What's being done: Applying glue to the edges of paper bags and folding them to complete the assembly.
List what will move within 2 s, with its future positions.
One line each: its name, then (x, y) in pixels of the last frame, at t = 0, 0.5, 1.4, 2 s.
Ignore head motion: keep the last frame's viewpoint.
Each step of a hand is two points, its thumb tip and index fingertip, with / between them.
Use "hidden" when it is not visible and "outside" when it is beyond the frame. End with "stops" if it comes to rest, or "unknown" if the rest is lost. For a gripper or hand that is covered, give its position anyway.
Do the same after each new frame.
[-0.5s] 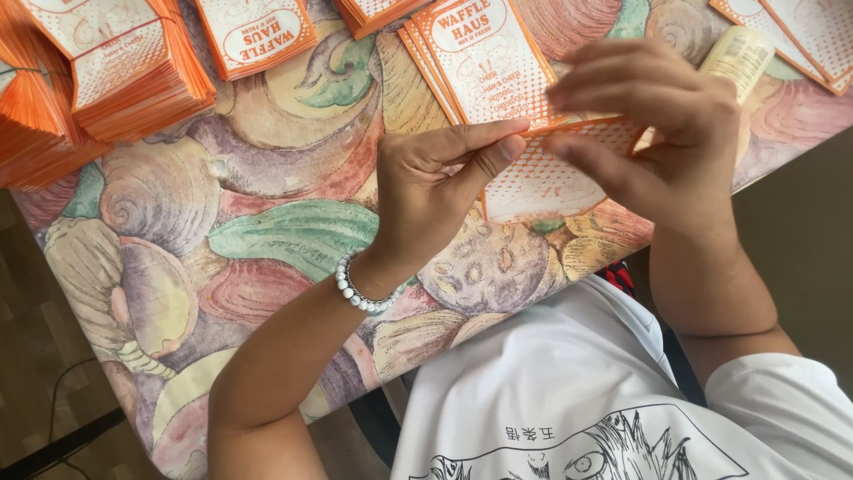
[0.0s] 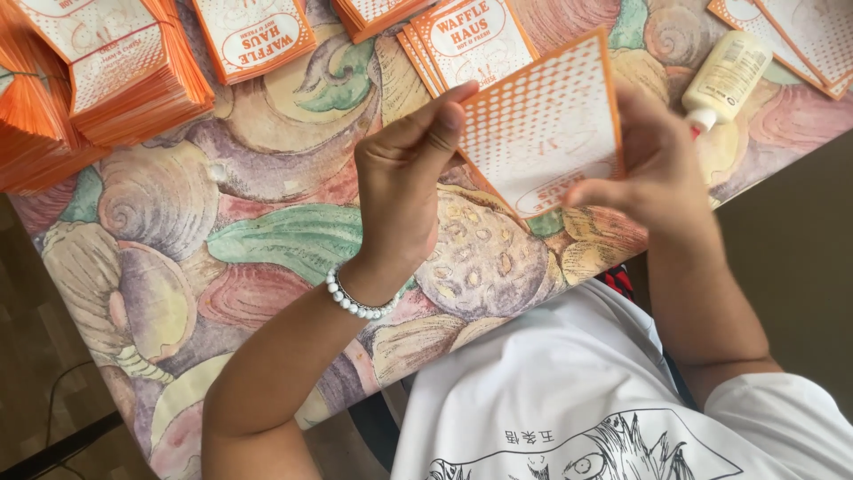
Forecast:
orange and white Waffle Haus paper bag: (540, 128) (549, 148) (552, 147) (552, 158)
left hand: (455, 120)/(464, 91) (482, 125)/(478, 150) (468, 122)/(469, 123) (459, 132)/(472, 150)
right hand: (572, 206)/(578, 77) (609, 153)/(661, 49) (627, 109)/(715, 26) (625, 92)/(642, 62)

